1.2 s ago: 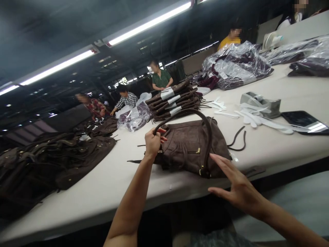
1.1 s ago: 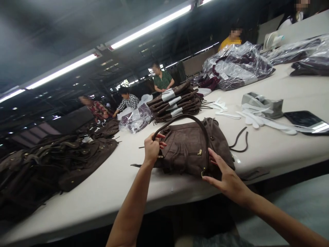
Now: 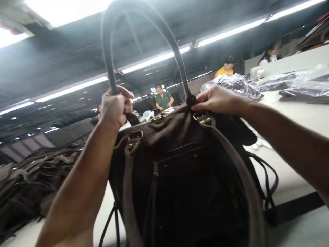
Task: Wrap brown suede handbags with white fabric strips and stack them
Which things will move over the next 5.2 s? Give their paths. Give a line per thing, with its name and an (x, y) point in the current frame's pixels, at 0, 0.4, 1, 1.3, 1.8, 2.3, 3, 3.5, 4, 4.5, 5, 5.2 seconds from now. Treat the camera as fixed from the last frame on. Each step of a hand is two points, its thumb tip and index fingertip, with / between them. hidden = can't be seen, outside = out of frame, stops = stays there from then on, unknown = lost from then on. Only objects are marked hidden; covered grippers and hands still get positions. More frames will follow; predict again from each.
brown suede handbag: (185, 182) (212, 214) (213, 195) (214, 183) (212, 167) (205, 169) (192, 172) (191, 168) (194, 166) (193, 164) stops
white fabric strip: hidden hidden hidden hidden (216, 125) (207, 121) (190, 143) (184, 139) (190, 135) (191, 135) (187, 135) (186, 134)
right hand: (193, 111)/(192, 110) (209, 153)/(202, 148) (218, 175)/(214, 174) (193, 133)/(192, 135) (215, 127)/(217, 127) (204, 122)/(205, 126) (190, 138)/(187, 138) (186, 139)/(186, 140) (189, 133)/(190, 136) (192, 139)/(188, 136) (186, 136)/(190, 137) (186, 137)/(190, 138)

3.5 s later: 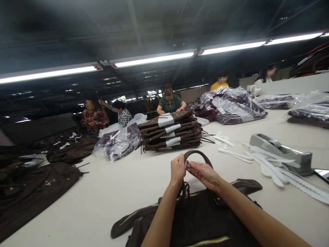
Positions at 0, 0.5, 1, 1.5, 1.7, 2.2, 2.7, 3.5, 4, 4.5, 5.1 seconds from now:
brown suede handbag: (198, 223) (202, 221) (203, 223) (202, 224) (201, 226) (206, 227) (208, 226) (210, 228) (203, 227) (202, 226) (211, 237)
white fabric strip: (187, 163) (196, 158) (198, 158) (193, 159) (193, 159) (197, 153) (201, 153) (206, 158) (203, 163) (205, 169) (205, 159)
left hand: (184, 152)/(187, 163) (190, 153)/(193, 159) (194, 154)/(195, 160) (190, 150)/(191, 152) (189, 150)/(190, 151) (195, 152)/(193, 152) (198, 153)/(196, 150) (202, 159)/(202, 154) (206, 160)/(207, 158) (206, 161)/(208, 160) (203, 156)/(199, 154)
right hand: (189, 164)/(188, 164) (195, 156)/(194, 158) (199, 166)/(192, 159) (192, 161)/(196, 162) (192, 164)/(198, 165) (199, 160)/(195, 163) (204, 157)/(204, 167) (208, 154)/(205, 160) (206, 161)/(206, 163) (206, 162)/(205, 160) (206, 156)/(208, 159)

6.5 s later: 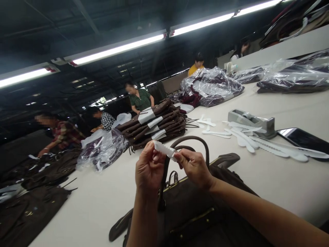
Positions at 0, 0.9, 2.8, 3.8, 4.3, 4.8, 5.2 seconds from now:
brown suede handbag: (195, 216) (195, 216) (209, 244) outside (188, 226) (177, 211) (181, 219)
white fabric strip: (166, 150) (180, 138) (157, 141) (170, 161) hidden hidden hidden
left hand: (155, 144)/(154, 148) (169, 140)/(169, 143) (157, 153)/(151, 152) outside/(118, 226) (122, 243)/(123, 228) unknown
right hand: (175, 154)/(179, 166) (179, 149)/(186, 152) (204, 168)/(200, 164) (222, 164)/(216, 153) (228, 172)/(221, 167) (226, 199)/(216, 185) outside/(231, 230)

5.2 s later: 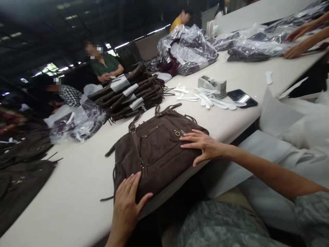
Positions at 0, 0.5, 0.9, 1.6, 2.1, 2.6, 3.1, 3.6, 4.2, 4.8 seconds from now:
brown suede handbag: (157, 154) (154, 153) (151, 150) (154, 156) (153, 147) (153, 150) (151, 142) (148, 143) (150, 146) (154, 143)
left hand: (150, 192)/(141, 173) (134, 177)/(134, 171) (137, 189)/(126, 164) (135, 171)/(135, 172) (134, 164)/(131, 161) (144, 167)/(140, 166) (136, 161)/(140, 159) (137, 163)/(139, 162) (136, 173)/(137, 171) (132, 194)/(132, 183)
right hand: (195, 165)/(182, 147) (185, 148)/(182, 140) (169, 131)/(174, 126) (174, 141)/(178, 139) (167, 139)/(170, 137) (166, 148)/(170, 145) (165, 139)/(167, 136) (181, 136)/(179, 131) (192, 128)/(189, 129) (197, 134)/(186, 127)

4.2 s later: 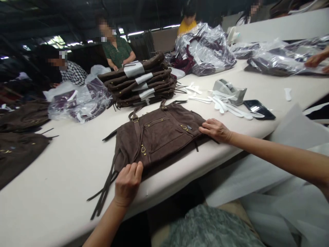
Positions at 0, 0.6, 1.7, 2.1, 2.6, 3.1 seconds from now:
left hand: (141, 165)/(143, 163) (134, 185)/(135, 174) (159, 170)/(163, 153) (129, 169)/(127, 159) (127, 163)/(121, 170) (112, 163)/(110, 173)
right hand: (206, 129)/(201, 129) (210, 136)/(200, 127) (185, 130)/(182, 121) (191, 121)/(196, 118) (188, 120)/(190, 117) (186, 126)/(187, 122)

